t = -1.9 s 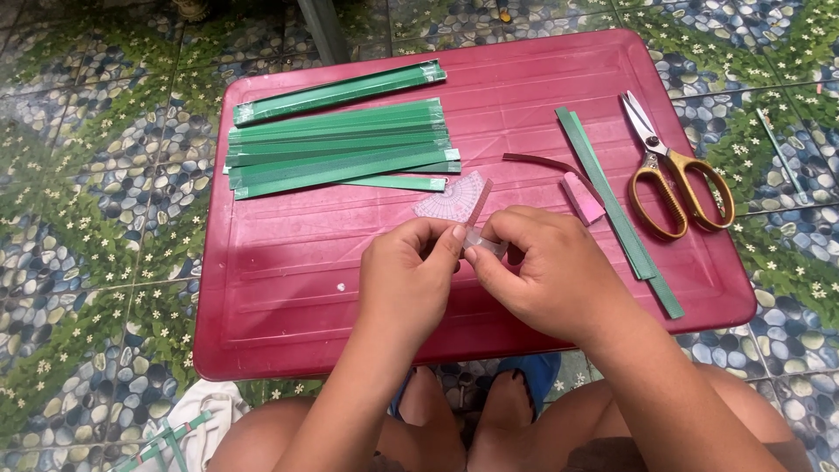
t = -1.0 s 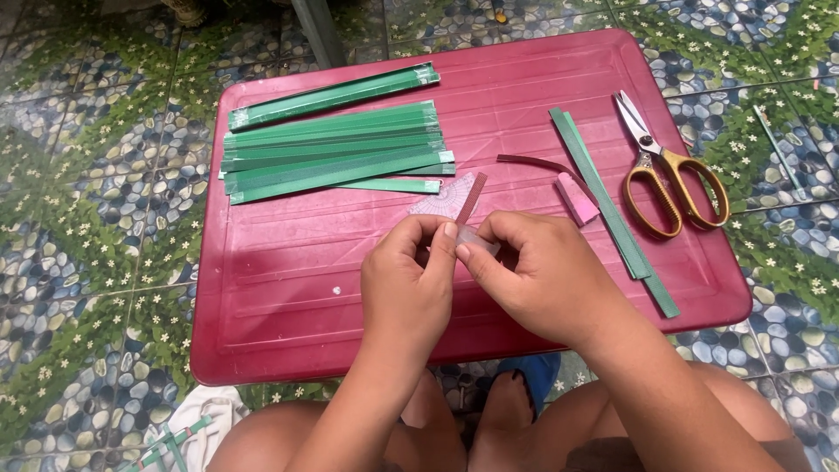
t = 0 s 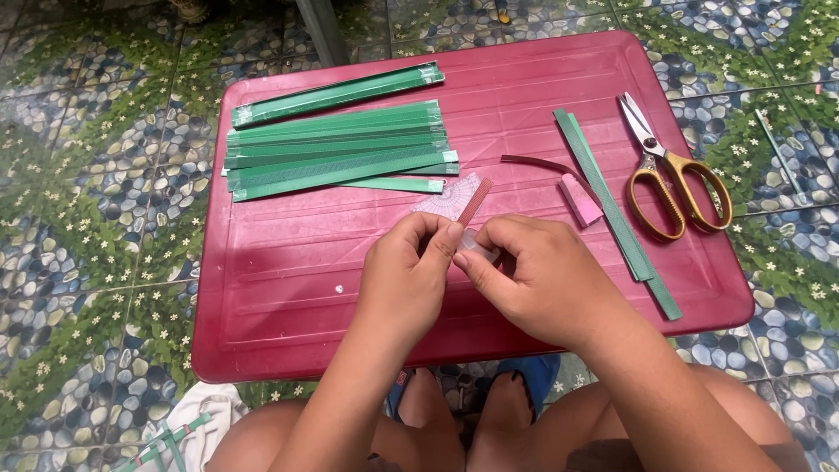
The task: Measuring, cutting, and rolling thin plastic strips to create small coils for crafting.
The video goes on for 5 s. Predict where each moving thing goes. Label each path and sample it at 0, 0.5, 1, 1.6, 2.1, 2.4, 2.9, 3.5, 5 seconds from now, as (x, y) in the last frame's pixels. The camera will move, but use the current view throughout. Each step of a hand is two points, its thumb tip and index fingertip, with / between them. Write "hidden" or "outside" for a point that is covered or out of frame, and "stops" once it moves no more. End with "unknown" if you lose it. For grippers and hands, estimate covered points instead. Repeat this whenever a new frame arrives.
long reddish-pink plastic strip: (469, 210) (447, 218) (464, 255) (465, 270) (463, 278) (458, 263) (468, 278) (464, 277) (460, 277)
small clear tape roll: (477, 246) (448, 253) (448, 286) (448, 297) (452, 294) (445, 292) (461, 300) stops
yellow-handled scissors: (663, 161) (663, 161) (660, 163) (637, 219) (589, 265) (592, 259) (571, 270) (550, 267) (644, 161)
left hand: (448, 224)/(460, 241) (431, 237)/(431, 250) (442, 270)/(448, 275) (447, 285)/(453, 289) (454, 295)/(449, 279) (442, 278)/(443, 276) (468, 307)/(448, 286) (467, 309)/(449, 286) (456, 227)/(462, 215)
right hand: (462, 257)/(479, 269) (563, 202)/(566, 182) (653, 190)/(680, 193) (655, 249)/(650, 233) (621, 292)/(609, 270) (621, 294)/(614, 262) (604, 298)/(583, 272) (585, 286)/(572, 256) (624, 189)/(634, 182)

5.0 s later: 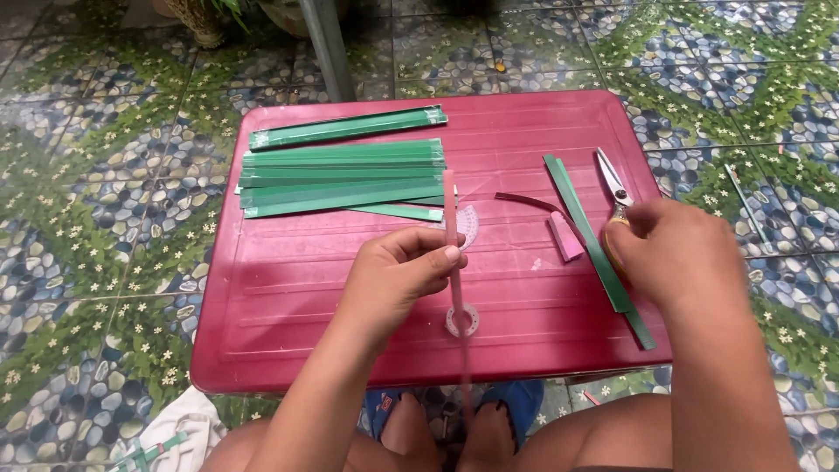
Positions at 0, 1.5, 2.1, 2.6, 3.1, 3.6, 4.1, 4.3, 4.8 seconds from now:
long reddish-pink plastic strip: (458, 299) (472, 326) (429, 306) (450, 312) (455, 315) (460, 306) (460, 288) (458, 288) (473, 258)
small clear tape roll: (461, 320) (461, 320) (461, 320) (534, 274) (539, 273) (552, 269) stops
left hand: (457, 252)/(461, 242) (443, 229)/(450, 261) (416, 227)/(428, 247) (413, 226)/(419, 243) (416, 227)/(422, 242) (420, 230)/(432, 240) (418, 230)/(438, 237) (403, 224)/(422, 240) (317, 201)/(334, 212)
right hand: (606, 228)/(615, 222) (454, 290)/(454, 305) (469, 338)/(459, 295) (528, 293)/(527, 259) (529, 291)/(522, 268) (517, 265)/(515, 244) (459, 295)/(448, 298) (463, 301)/(455, 308) (594, 281)/(579, 273)

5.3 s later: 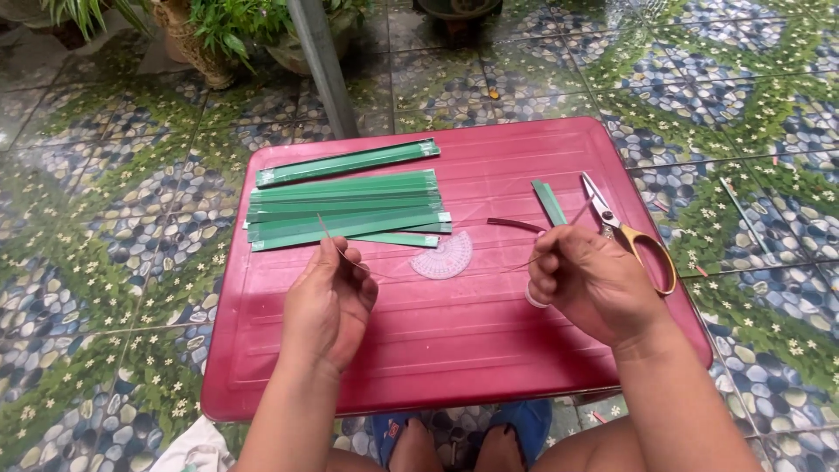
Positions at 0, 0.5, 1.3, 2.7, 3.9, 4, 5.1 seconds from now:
long reddish-pink plastic strip: (456, 275) (461, 235) (464, 231) (325, 265) (348, 207) (348, 198) (345, 193)
clear plastic protractor: (444, 258) (444, 258) (444, 258) (441, 255) (442, 259) (440, 258) (440, 348)
left hand: (323, 240)/(343, 240) (342, 242)/(341, 252) (356, 243)/(351, 252) (398, 278)/(398, 277) (423, 280)/(428, 284) (419, 276)/(426, 276) (387, 265)/(413, 259)
right hand: (564, 234)/(537, 242) (550, 232)/(541, 224) (567, 219)/(559, 223) (445, 303)/(436, 275) (452, 296)/(439, 298) (450, 293)/(441, 273) (486, 398)/(467, 380)

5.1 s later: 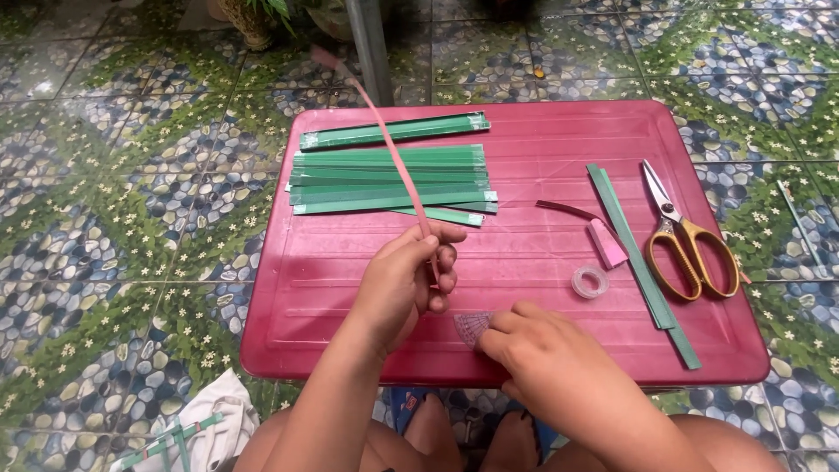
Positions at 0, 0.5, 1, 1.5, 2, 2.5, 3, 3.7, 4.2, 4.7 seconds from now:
long reddish-pink plastic strip: (397, 160) (436, 141) (433, 140) (486, 156) (493, 158) (496, 160) (498, 164) (509, 167) (484, 167) (469, 165)
clear plastic protractor: (477, 328) (475, 349) (495, 311) (511, 271) (516, 268) (516, 268) (515, 267) (522, 274) (507, 287) (501, 290)
left hand: (435, 238)/(461, 235) (452, 238)/(463, 220) (454, 243)/(464, 223) (488, 265)/(499, 238) (492, 274)/(508, 239) (496, 276)/(508, 241) (496, 276)/(508, 243) (498, 280)/(509, 251) (484, 261)/(495, 243) (479, 261)/(490, 244)
right hand: (521, 383)/(504, 363) (513, 381)/(501, 364) (514, 321)/(500, 315) (509, 274)/(514, 253) (511, 273)/(517, 251) (512, 271)/(517, 250) (510, 273)/(510, 255) (500, 283)/(505, 271) (489, 298)/(493, 295) (482, 299)/(485, 296)

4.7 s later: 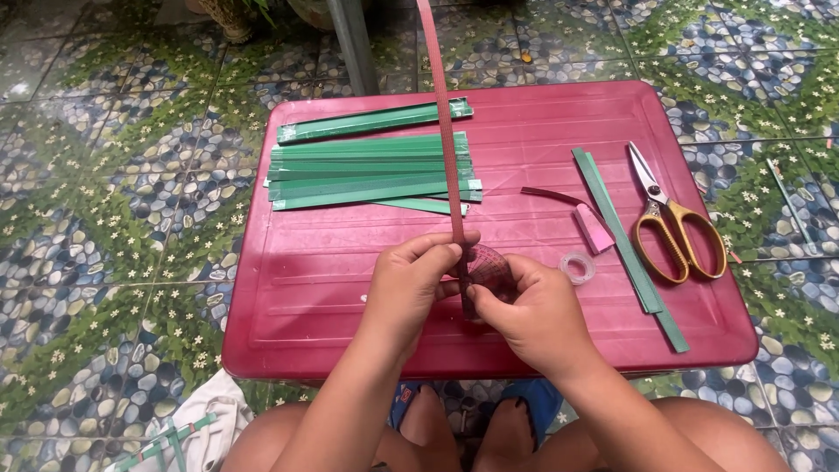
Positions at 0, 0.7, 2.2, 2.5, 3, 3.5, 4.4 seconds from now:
long reddish-pink plastic strip: (448, 151) (427, 147) (560, 141) (557, 143) (552, 147) (462, 226) (453, 228)
clear plastic protractor: (485, 278) (485, 275) (539, 231) (538, 231) (537, 231) (483, 275) (477, 281)
left hand: (461, 250)/(473, 231) (445, 243)/(458, 229) (492, 278)/(504, 270) (494, 279)/(507, 275) (490, 282)/(506, 273) (450, 245)/(469, 232) (451, 247)/(466, 234)
right hand: (467, 288)/(470, 284) (469, 286)/(465, 277) (516, 239)/(519, 231) (516, 239)/(517, 231) (515, 240)/(518, 233) (470, 287)/(461, 272) (463, 291)/(452, 275)

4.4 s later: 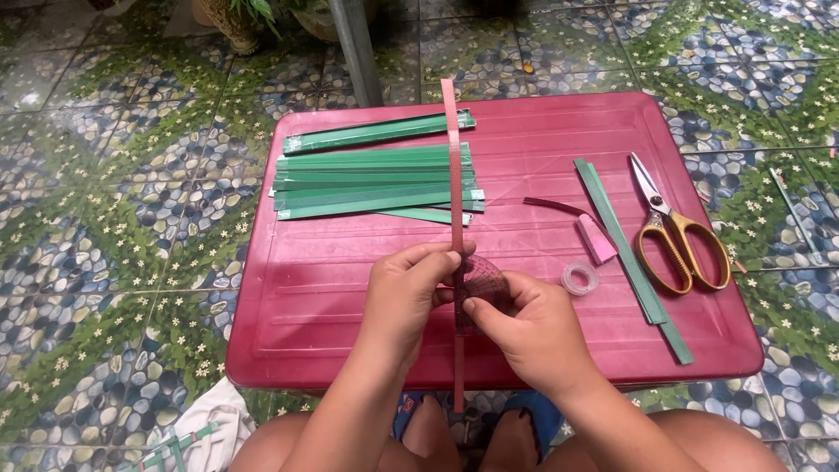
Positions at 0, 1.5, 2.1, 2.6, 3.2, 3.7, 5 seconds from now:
long reddish-pink plastic strip: (458, 239) (505, 276) (504, 279) (495, 312) (466, 338) (470, 343) (460, 393)
clear plastic protractor: (481, 291) (546, 236) (544, 239) (541, 244) (488, 283) (488, 285) (551, 234)
left hand: (455, 257)/(470, 244) (498, 290)/(514, 284) (497, 291)/(512, 285) (488, 283)/(505, 268) (461, 256)/(483, 247) (459, 256)/(482, 252) (501, 285)/(520, 284)
right hand: (467, 301)/(457, 286) (529, 250)/(528, 236) (529, 253)/(524, 235) (522, 258)/(518, 243) (475, 298)/(466, 281) (475, 299)/(464, 279) (542, 246)/(535, 232)

